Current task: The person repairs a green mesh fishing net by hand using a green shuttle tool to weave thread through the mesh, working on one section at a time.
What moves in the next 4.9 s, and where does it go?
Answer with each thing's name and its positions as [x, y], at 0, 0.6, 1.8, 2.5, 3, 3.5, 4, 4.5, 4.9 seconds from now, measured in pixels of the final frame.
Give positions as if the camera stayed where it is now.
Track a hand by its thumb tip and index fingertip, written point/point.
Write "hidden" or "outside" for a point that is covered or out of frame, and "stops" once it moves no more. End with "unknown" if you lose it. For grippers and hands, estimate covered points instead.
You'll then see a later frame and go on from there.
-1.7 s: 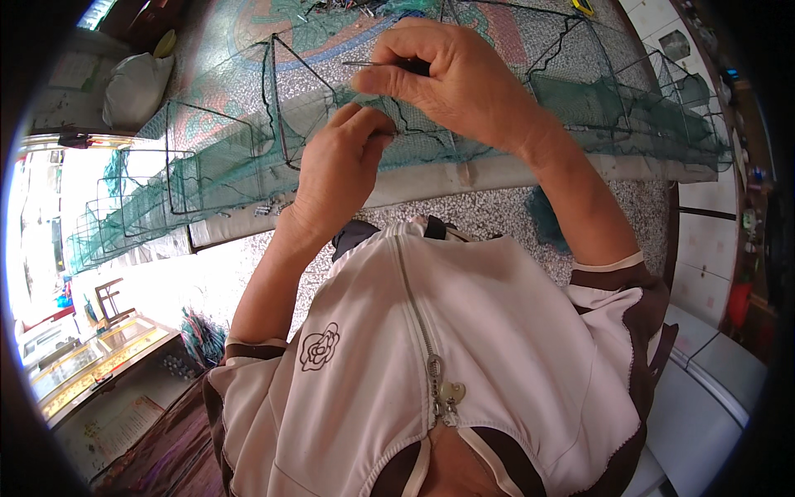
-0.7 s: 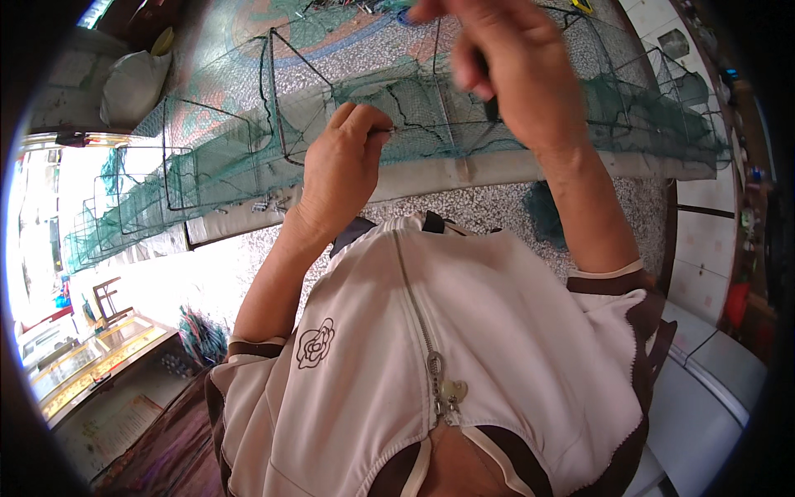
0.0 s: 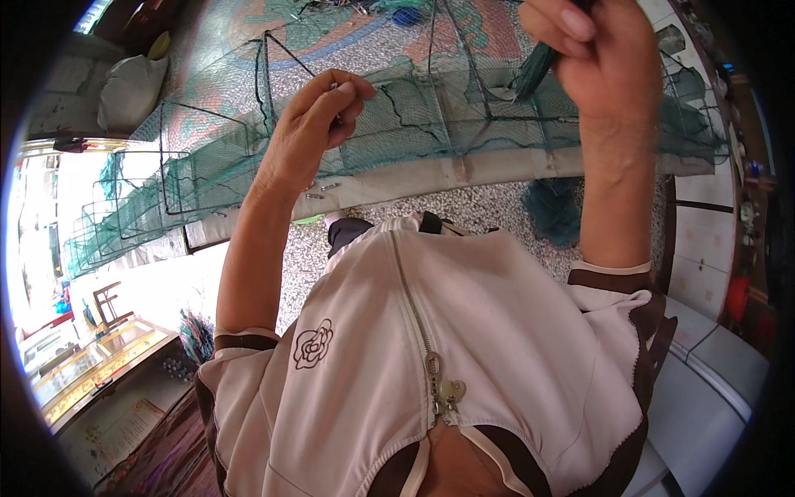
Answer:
dark green netting shuttle: [547, 52] [526, 42] [527, 38] [584, 45] [629, 75] [587, 5] outside [222, 38] [190, 101]
left hand: [348, 89]/[374, 90] [356, 135]/[354, 124] [381, 125]/[380, 121] [381, 134]/[383, 128] [383, 132]/[387, 129] [382, 128]/[389, 122] [385, 131]/[390, 122] [383, 129]/[385, 122] [383, 128]/[384, 119]

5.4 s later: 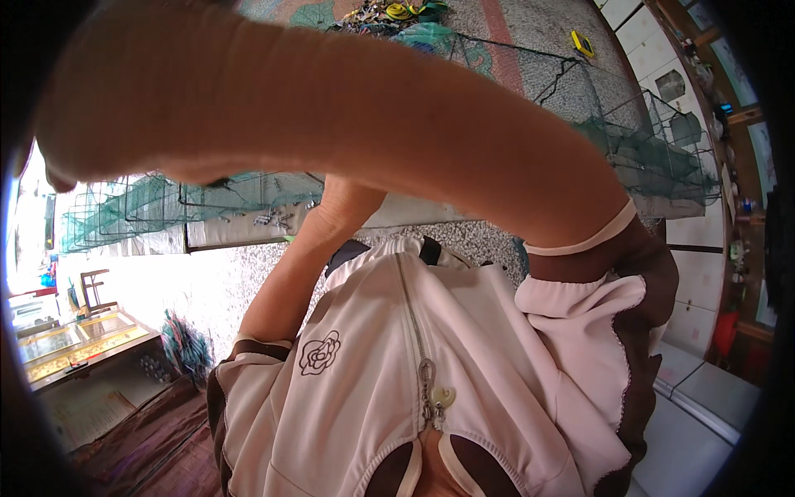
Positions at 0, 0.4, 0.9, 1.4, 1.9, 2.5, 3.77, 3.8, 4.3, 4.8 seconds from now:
dark green netting shuttle: [216, 181] [273, 28] hidden hidden hidden [434, 147] [274, 306] [273, 308] hidden hidden
left hand: [391, 156]/[392, 143] [397, 154]/[398, 152] [394, 152]/[393, 152] [396, 152]/[394, 153] [394, 156]/[394, 156] [392, 159]/[395, 154] [391, 163]/[396, 155] [392, 163]/[396, 155] [382, 183]/[387, 175] [341, 186]/[359, 186]
right hand: [177, 78]/[174, 63] [191, 55]/[183, 39] [423, 196]/[432, 192] [410, 181]/[422, 174] [409, 161]/[417, 160] [435, 131]/[428, 130] [199, 445]/[181, 434] [193, 450]/[173, 439] unknown

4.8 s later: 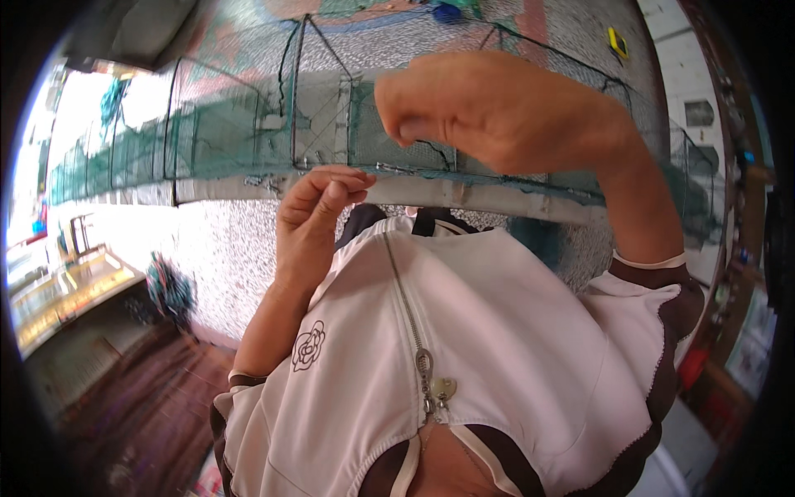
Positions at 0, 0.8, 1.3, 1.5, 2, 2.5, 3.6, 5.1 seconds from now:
dark green netting shuttle: hidden [404, 64] [402, 107] [408, 104] [396, 218] [429, 220] [553, 258] [394, 63]
left hand: [334, 184]/[354, 184] [327, 198]/[338, 194] [340, 211]/[351, 212] [345, 201]/[354, 200] [344, 165]/[353, 171] [372, 169]/[380, 152] [384, 149]/[384, 143] [358, 176]/[367, 178]
right hand: [415, 129]/[420, 131] [386, 147]/[374, 150] [389, 200]/[392, 187] [387, 198]/[386, 188] [404, 327]/[402, 324] [437, 324]/[441, 323] unknown

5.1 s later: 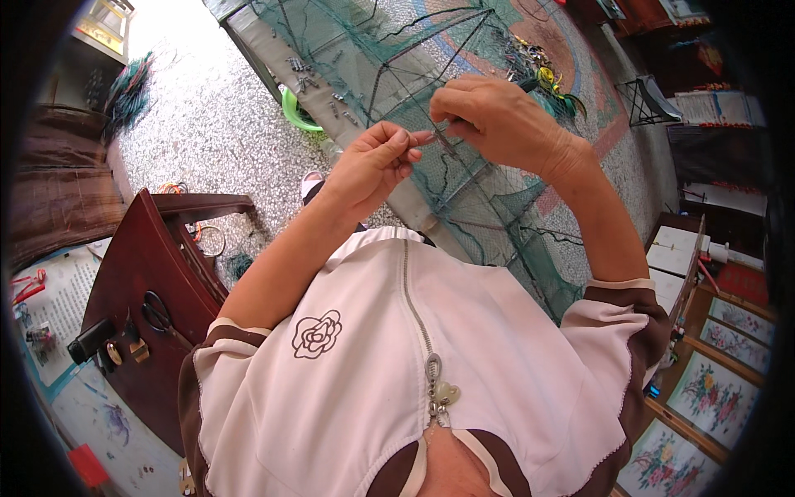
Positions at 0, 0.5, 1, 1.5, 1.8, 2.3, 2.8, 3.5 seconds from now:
dark green netting shuttle: [522, 87] [484, 93] [431, 194] [485, 181] [542, 164] [590, 113] hidden hidden
left hand: [400, 128]/[405, 136] [412, 127]/[416, 132] [418, 132]/[415, 133] [429, 136]/[437, 130] [429, 132]/[434, 127] [430, 133]/[437, 129] [392, 122]/[404, 126] [390, 128]/[395, 140]
right hand: [451, 127]/[448, 118] [429, 151]/[419, 146] [372, 288]/[379, 284] [413, 263]/[415, 257] [566, 103]/[542, 97] unknown

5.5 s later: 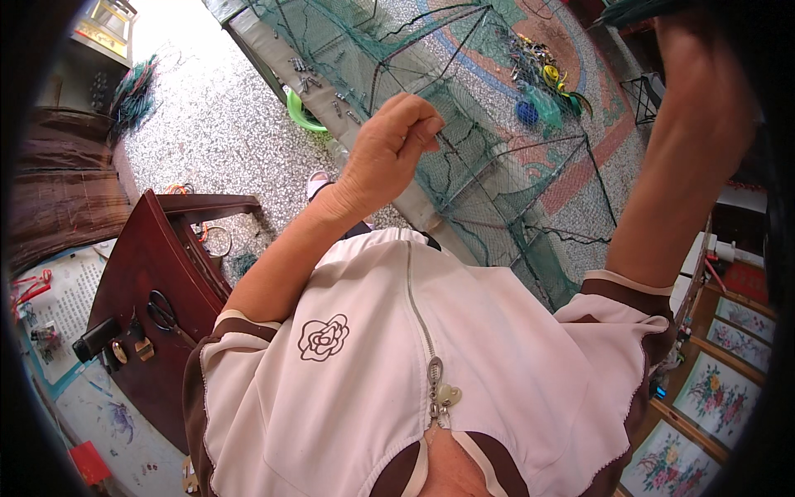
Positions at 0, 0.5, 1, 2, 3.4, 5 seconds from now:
dark green netting shuttle: hidden hidden hidden hidden [687, 79] [326, 139]
left hand: [431, 124]/[437, 123] [428, 130]/[437, 104] [392, 99]/[406, 108] [390, 123]/[395, 131] [390, 109]/[402, 121] [392, 103]/[397, 95]

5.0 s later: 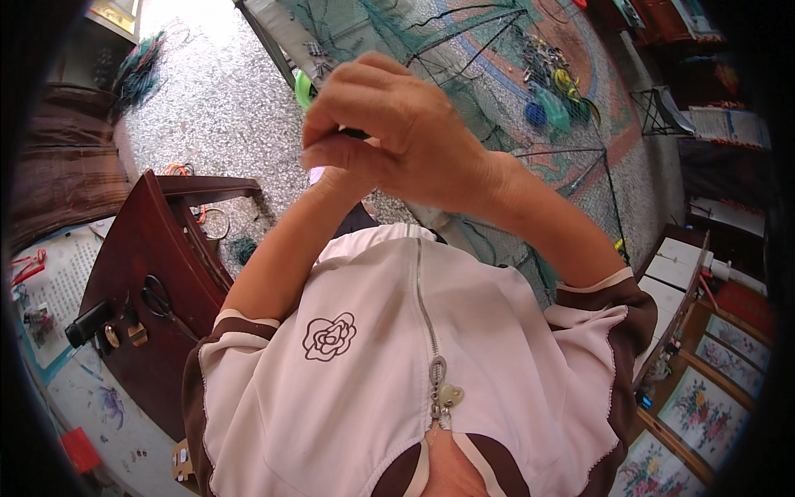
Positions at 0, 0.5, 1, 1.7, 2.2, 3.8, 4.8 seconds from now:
dark green netting shuttle: [354, 133] [554, 38] [669, 76] [549, 49] [489, 61] [432, 163] [410, 118]
left hand: [418, 99]/[423, 91] [437, 137]/[437, 128] [412, 107]/[419, 113] [369, 62]/[383, 71] [375, 71]/[380, 79] [355, 54]/[366, 57] [389, 69]/[397, 67]

